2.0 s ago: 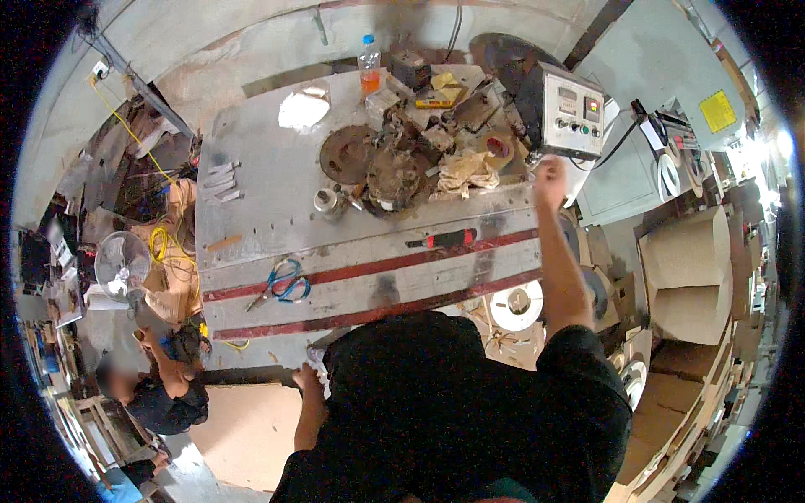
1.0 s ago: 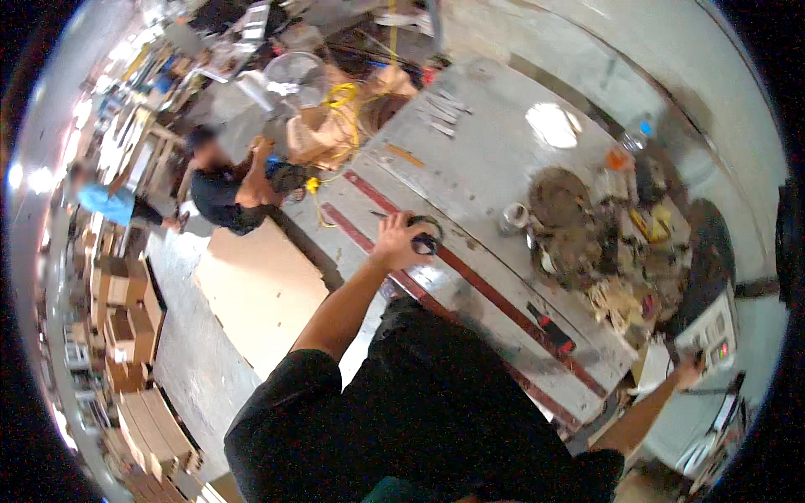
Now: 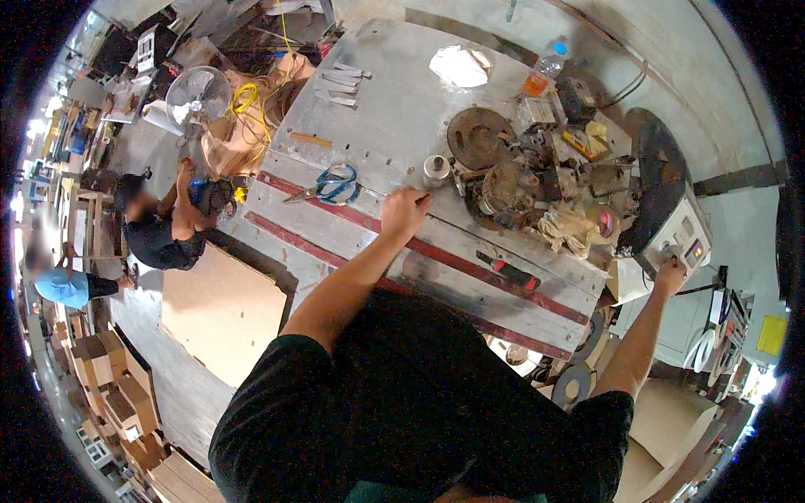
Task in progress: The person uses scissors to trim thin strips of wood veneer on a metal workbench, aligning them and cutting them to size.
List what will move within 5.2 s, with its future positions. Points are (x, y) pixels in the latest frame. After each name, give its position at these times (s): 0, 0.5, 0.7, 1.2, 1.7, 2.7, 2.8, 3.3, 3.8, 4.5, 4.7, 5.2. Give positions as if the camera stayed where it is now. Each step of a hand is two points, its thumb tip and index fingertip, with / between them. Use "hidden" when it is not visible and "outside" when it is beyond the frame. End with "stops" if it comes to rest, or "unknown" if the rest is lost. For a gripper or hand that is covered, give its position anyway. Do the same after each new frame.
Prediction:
long thin veneer strip: hidden hidden (441, 188) (437, 190) (425, 193) (405, 199) (400, 201) (390, 204) (379, 205) (376, 225) (373, 226) (359, 247)
left hand: (429, 198)/(426, 196) (434, 199)/(432, 197) (431, 198)/(430, 196) (427, 197)/(424, 195) (398, 205)/(395, 201) (348, 219)/(344, 216) (343, 222)/(339, 218) (319, 230)/(317, 226) (301, 233)/(299, 229) (284, 265)/(284, 265) (276, 270)/(276, 269) (246, 305)/(248, 301)
right hand: (673, 258)/(675, 260) (674, 260)/(680, 263) (674, 254)/(677, 257) (672, 250)/(673, 250) (671, 250)/(673, 254) (677, 255)/(670, 259) (676, 253)/(670, 259) (672, 256)/(663, 258) (550, 273)/(543, 275) (426, 262)/(426, 264) (407, 259)/(408, 262) (371, 274)/(364, 273)

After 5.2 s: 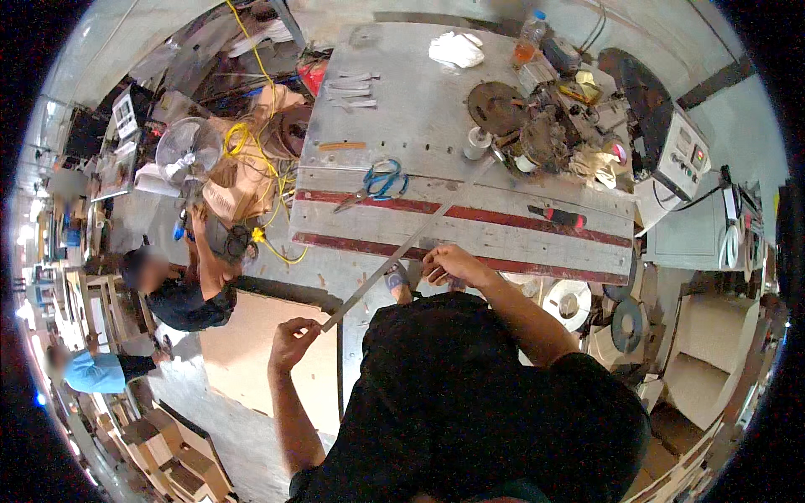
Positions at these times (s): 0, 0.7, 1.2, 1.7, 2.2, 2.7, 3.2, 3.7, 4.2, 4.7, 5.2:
long thin veneer strip: (415, 238) (367, 283) (348, 268) (370, 235) (394, 159) (403, 82) (406, 77) (406, 85) (409, 71) stops
left hand: (318, 330)/(318, 327) (303, 366)/(304, 365) (269, 410)/(272, 400) (319, 337)/(321, 332) (376, 245)/(379, 243) (396, 121)/(399, 124) (404, 141)/(409, 148) (400, 152)/(406, 161) (401, 130)/(405, 140) (404, 136)/(409, 145) (407, 137)/(410, 142)
right hand: (434, 260)/(425, 262) (416, 271)/(396, 264) (416, 225)/(396, 219) (417, 206)/(401, 189) (418, 171)/(397, 170) (452, 245)/(448, 224) (460, 248)/(455, 227) (468, 241)/(458, 228) (467, 242)/(458, 223) (473, 236)/(462, 224) (466, 246)/(459, 224)

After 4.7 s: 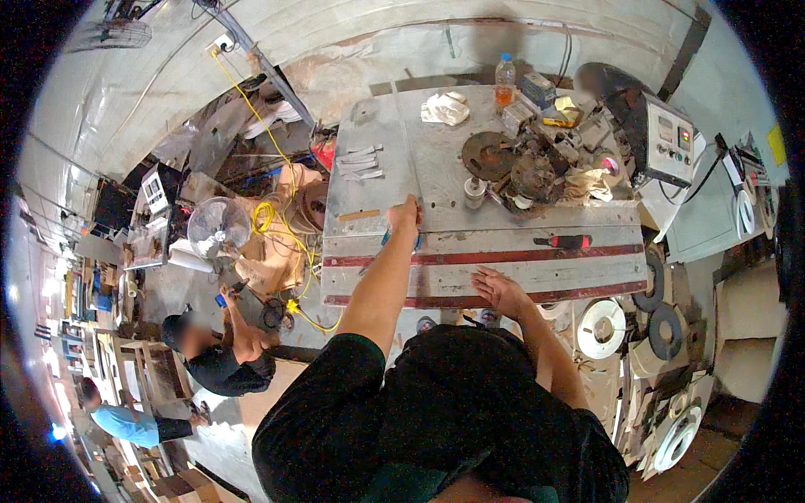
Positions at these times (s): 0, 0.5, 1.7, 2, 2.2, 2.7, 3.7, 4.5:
long thin veneer strip: (406, 138) (401, 139) (410, 143) (406, 142) (404, 144) (410, 142) (421, 141) (389, 145)
left hand: (411, 198)/(417, 206) (414, 198)/(418, 203) (421, 206)/(423, 206) (420, 204)/(421, 206) (422, 207)/(422, 211) (424, 205)/(422, 211) (424, 241)/(429, 240) (402, 272)/(410, 284)
right hand: (488, 278)/(477, 270) (483, 288)/(474, 270) (489, 284)/(477, 271) (474, 268)/(468, 267) (449, 229)/(448, 230) (430, 206)/(433, 206) (448, 210)/(449, 203) (426, 262)/(420, 260)

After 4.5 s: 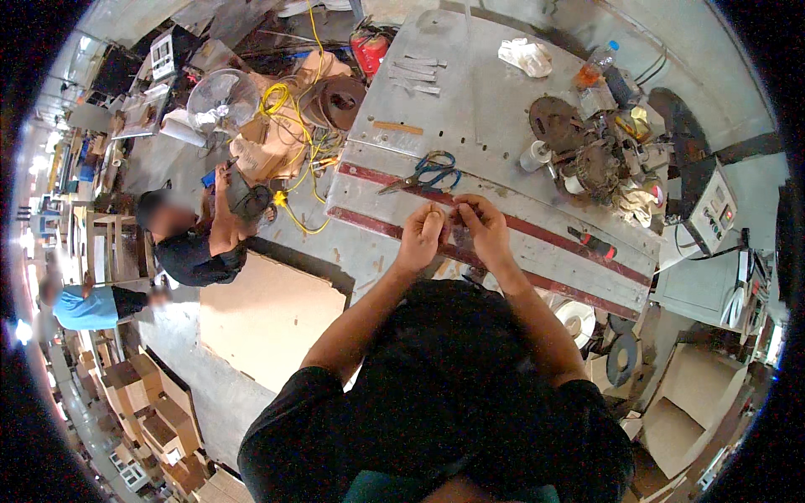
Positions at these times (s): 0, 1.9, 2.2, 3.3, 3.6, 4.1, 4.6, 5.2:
left hand: (437, 210)/(441, 225) (395, 304)/(393, 302) (369, 304)/(369, 305) (433, 263)/(432, 259) (431, 283)/(435, 276) (435, 284)/(438, 280) (483, 268)/(483, 263) (474, 272)/(479, 266)
right hand: (463, 208)/(456, 202) (414, 273)/(418, 268) (433, 266)/(435, 261) (482, 238)/(482, 235) (484, 244)/(483, 238) (495, 238)/(495, 234) (522, 253)/(522, 253) (537, 296)/(536, 284)

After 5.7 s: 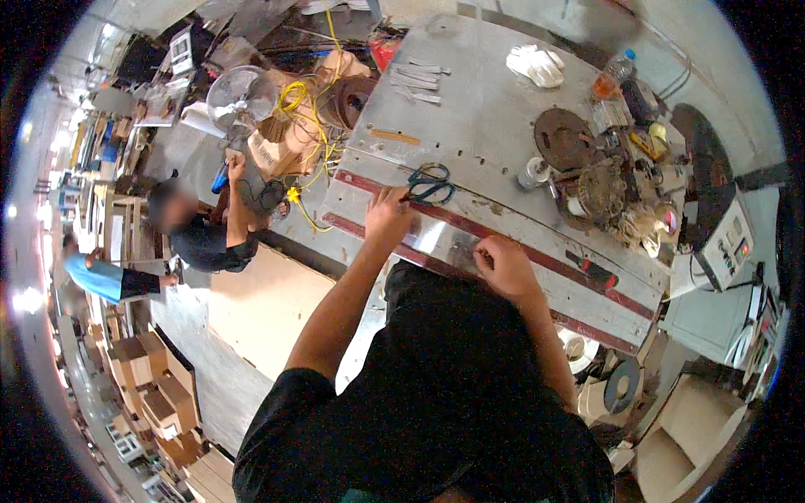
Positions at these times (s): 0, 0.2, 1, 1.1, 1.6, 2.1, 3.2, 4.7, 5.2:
blue-handled scissors: (425, 186) (430, 182) (471, 237) (469, 237) (459, 237) (489, 267) (501, 234) (479, 255) (478, 252)
long thin veneer strip: (479, 78) (479, 78) (479, 78) (479, 78) (479, 78) (487, 80) (464, 104) (432, 165) (435, 163)
left hand: (412, 205)/(405, 188) (429, 195)/(414, 168) (460, 218)/(457, 219) (455, 217)/(451, 221) (458, 192)/(453, 189) (486, 161)/(461, 148) (430, 171)/(419, 165) (402, 254)/(384, 248) (382, 263)/(378, 261)
right hand: (479, 259)/(483, 253) (463, 272)/(469, 264) (482, 257)/(487, 236) (478, 257)/(483, 233) (471, 252)/(473, 229) (497, 288)/(501, 272) (497, 260)/(503, 238) (477, 274)/(482, 250) (477, 273)/(483, 251)

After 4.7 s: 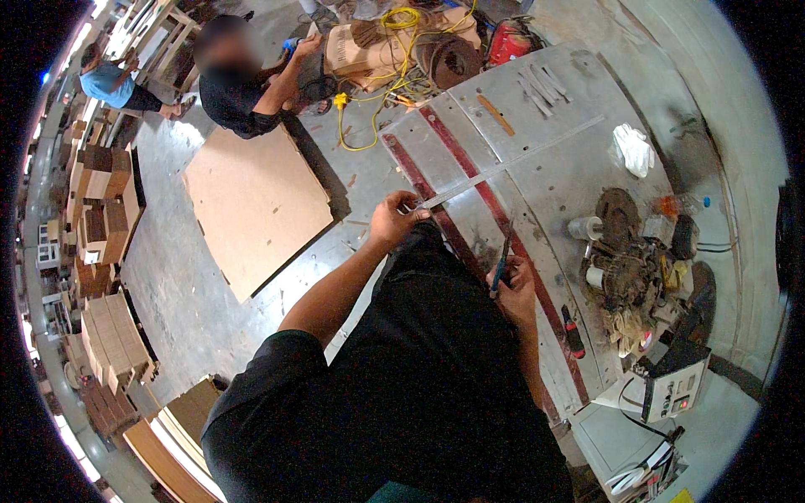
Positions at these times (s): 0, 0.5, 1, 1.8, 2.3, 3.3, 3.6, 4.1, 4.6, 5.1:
blue-handled scissors: (502, 262) (502, 259) (504, 257) (472, 255) (468, 255) (463, 252) (461, 250) (456, 245) stops
left hand: (427, 216)/(412, 200) (402, 212)/(398, 207) (409, 217)/(404, 210) (428, 217)/(421, 205) (430, 218)/(422, 207) stops
right hand: (488, 276)/(503, 258) (489, 275)/(503, 260) (488, 275)/(504, 257) (470, 255)/(466, 262) (467, 255)/(466, 262) (466, 246)/(459, 257) (459, 255)/(459, 260) (452, 252)/(454, 256) (455, 243)/(452, 259) (447, 253)/(452, 256)

